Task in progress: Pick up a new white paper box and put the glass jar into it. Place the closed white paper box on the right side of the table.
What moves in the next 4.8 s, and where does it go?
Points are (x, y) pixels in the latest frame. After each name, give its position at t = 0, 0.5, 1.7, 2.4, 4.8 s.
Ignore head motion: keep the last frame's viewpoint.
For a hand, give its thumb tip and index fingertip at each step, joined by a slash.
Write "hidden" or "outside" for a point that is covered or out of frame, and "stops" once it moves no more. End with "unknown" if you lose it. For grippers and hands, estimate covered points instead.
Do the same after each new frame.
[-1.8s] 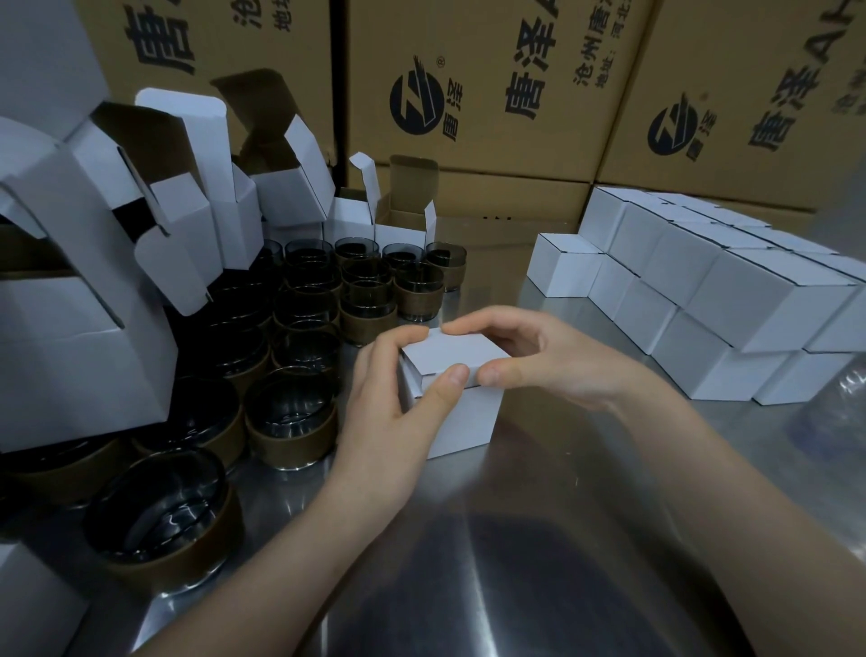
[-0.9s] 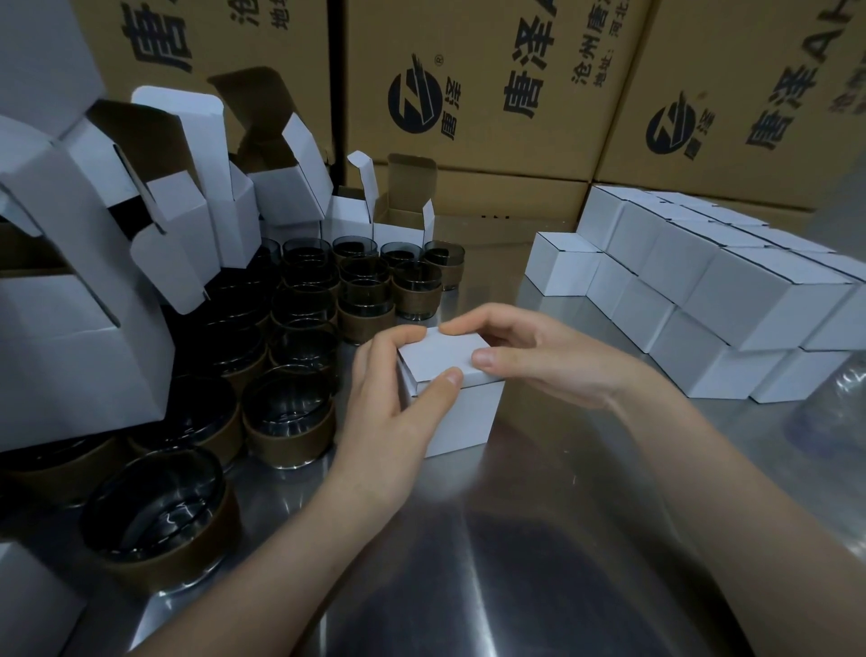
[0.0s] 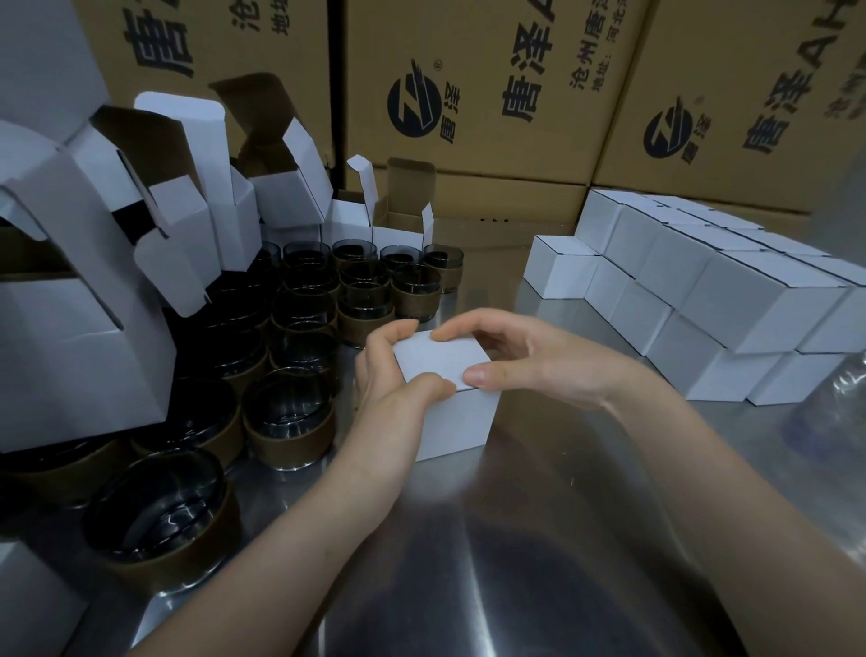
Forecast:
white paper box: (447, 393) (445, 382) (571, 299) (577, 290) (579, 282)
left hand: (453, 388)/(432, 323) (479, 408)/(391, 313) (501, 442)/(499, 452) (519, 465)/(516, 468) unknown
right hand: (462, 374)/(435, 339) (471, 364)/(454, 341) (561, 290)/(591, 268) (582, 281)/(609, 280) unknown

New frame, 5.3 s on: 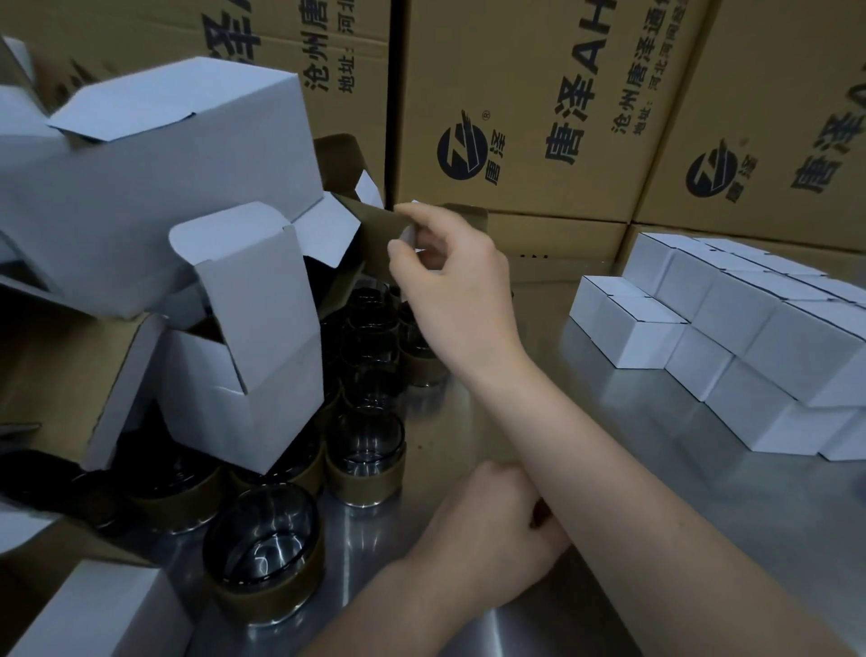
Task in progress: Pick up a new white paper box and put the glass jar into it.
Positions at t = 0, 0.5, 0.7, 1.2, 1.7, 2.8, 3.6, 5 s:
white paper box: hidden hidden (393, 267) (448, 270) (520, 370) (528, 432) (521, 426) (539, 429)

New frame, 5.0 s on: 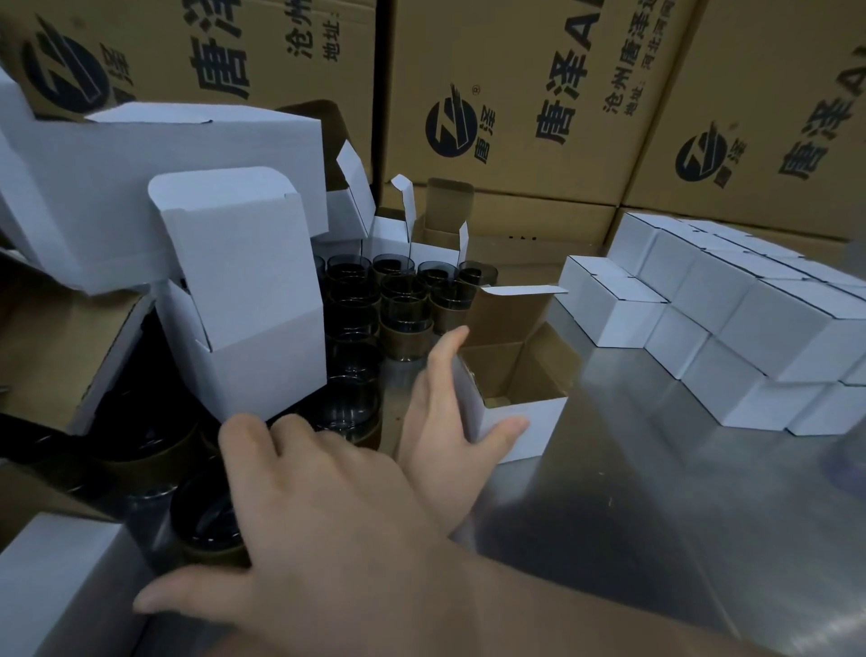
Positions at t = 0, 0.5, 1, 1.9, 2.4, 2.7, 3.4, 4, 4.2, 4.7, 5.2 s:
glass jar with brown band: (212, 522) (335, 417) (461, 309) (521, 321) (506, 353) (507, 367) (497, 375) (494, 378) (503, 380) (503, 380) hidden
left hand: (522, 417)/(469, 320) (518, 418)/(477, 325) (524, 409)/(465, 343) (513, 414)/(449, 331) (515, 421)/(454, 333) (515, 422)/(459, 335) (517, 426)/(463, 338) (517, 428)/(460, 338) (514, 425)/(459, 333) (511, 413)/(469, 310) (506, 381)/(493, 329)

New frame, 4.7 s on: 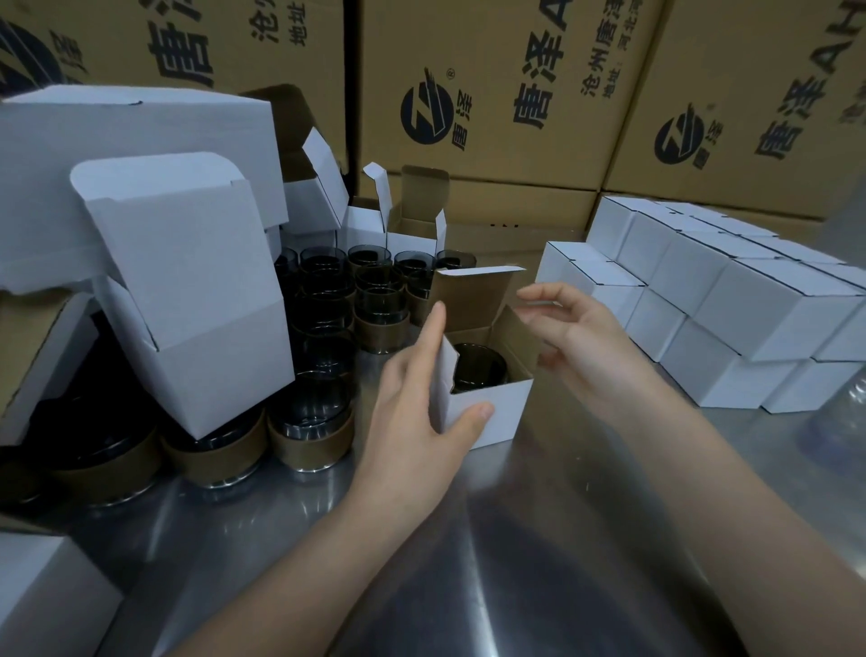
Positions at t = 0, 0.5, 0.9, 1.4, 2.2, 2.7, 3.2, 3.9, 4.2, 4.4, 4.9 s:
left hand: (486, 402)/(439, 299) (478, 371)/(465, 318) (457, 367)/(471, 349) (470, 369)/(462, 331) (480, 423)/(460, 345) (496, 422)/(456, 339) (490, 414)/(453, 337) (483, 393)/(454, 334) (479, 395)/(455, 334) (481, 388)/(455, 333) (472, 390)/(452, 337)
right hand: (520, 322)/(517, 298) (488, 335)/(491, 311) (483, 342)/(485, 318) (490, 340)/(471, 325) (487, 353)/(470, 328) (489, 357)/(468, 331) (494, 398)/(466, 338) (491, 390)/(465, 340) (494, 348)/(466, 341) (488, 359)/(466, 345) (483, 376)/(463, 344)

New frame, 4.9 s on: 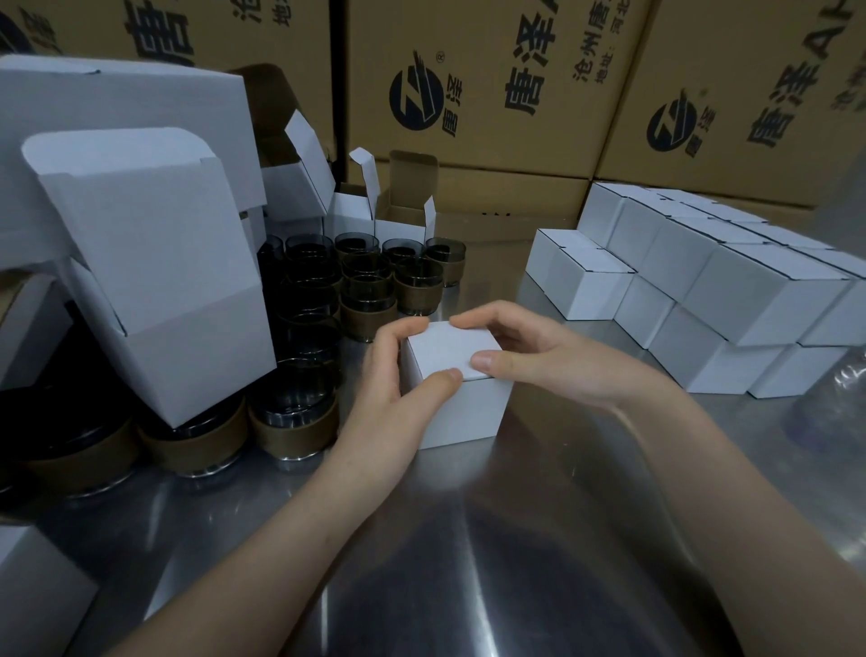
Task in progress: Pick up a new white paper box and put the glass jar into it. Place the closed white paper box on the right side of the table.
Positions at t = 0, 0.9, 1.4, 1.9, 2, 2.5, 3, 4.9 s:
white paper box: (457, 385) (453, 377) (477, 363) (590, 319) (598, 317) (605, 317) (611, 312) (624, 302)
white paper box: (127, 127) (127, 127) (127, 127) (127, 127) (127, 127) (127, 127) (127, 127) (171, 105)
left hand: (457, 376)/(438, 323) (490, 388)/(432, 317) (470, 394)/(446, 336) (495, 426)/(503, 427) (497, 428)/(505, 427) (507, 437)/(512, 430) (504, 437)/(510, 433) unknown
right hand: (469, 362)/(450, 331) (429, 357)/(436, 324) (476, 349)/(478, 307) (583, 302)/(609, 280) (591, 303)/(620, 283) (616, 304)/(630, 294) (619, 299)/(628, 299) (178, 13)/(254, 97)

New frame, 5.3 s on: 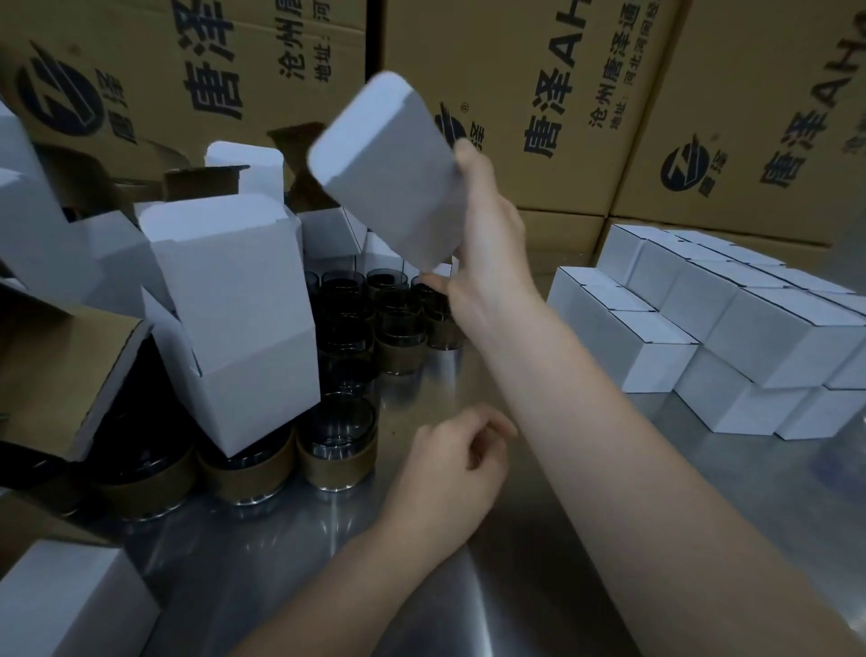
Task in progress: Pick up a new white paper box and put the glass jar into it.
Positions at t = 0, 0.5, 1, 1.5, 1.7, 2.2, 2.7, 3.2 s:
white paper box: (413, 196) (493, 328) (534, 391) (500, 383) (493, 388) (478, 397) stops
left hand: (485, 443)/(508, 447) (485, 413)/(424, 324) (524, 455)/(492, 326) (524, 442)/(479, 344) (524, 454)/(463, 331) (529, 465)/(428, 328) (499, 432)/(428, 339) (488, 427)/(443, 369)
right hand: (451, 149)/(443, 186) (528, 287)/(487, 313) (602, 364)/(533, 362) (572, 280)/(519, 323) (564, 301)/(530, 316) (507, 364)/(493, 342) (547, 381)/(504, 345) (537, 379)/(500, 356)

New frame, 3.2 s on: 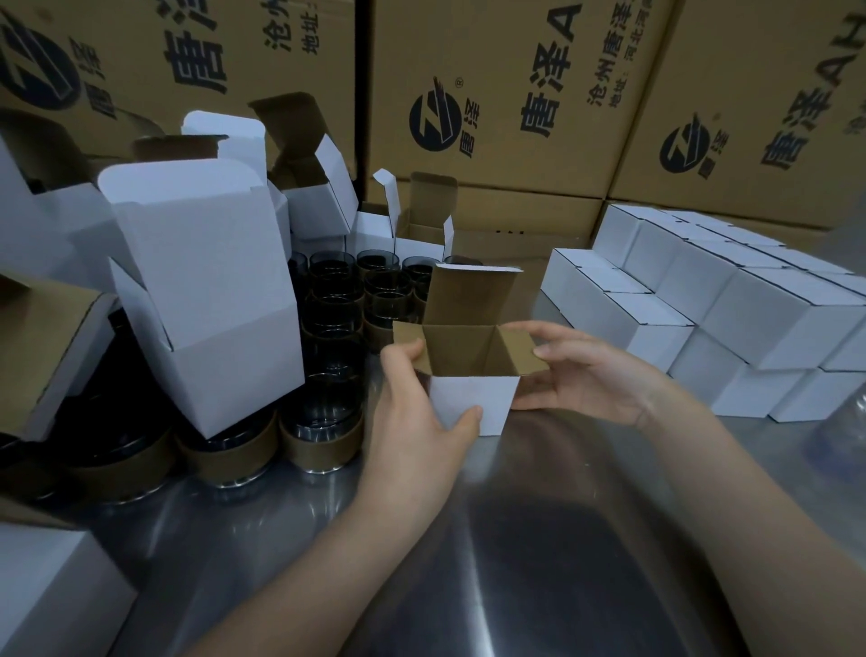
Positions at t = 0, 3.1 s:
white paper box: (470, 373) (486, 399)
glass jar with brown band: (322, 425) (408, 319)
left hand: (477, 408)/(431, 350) (493, 406)/(454, 341)
right hand: (529, 360)/(492, 337) (402, 298)/(405, 262)

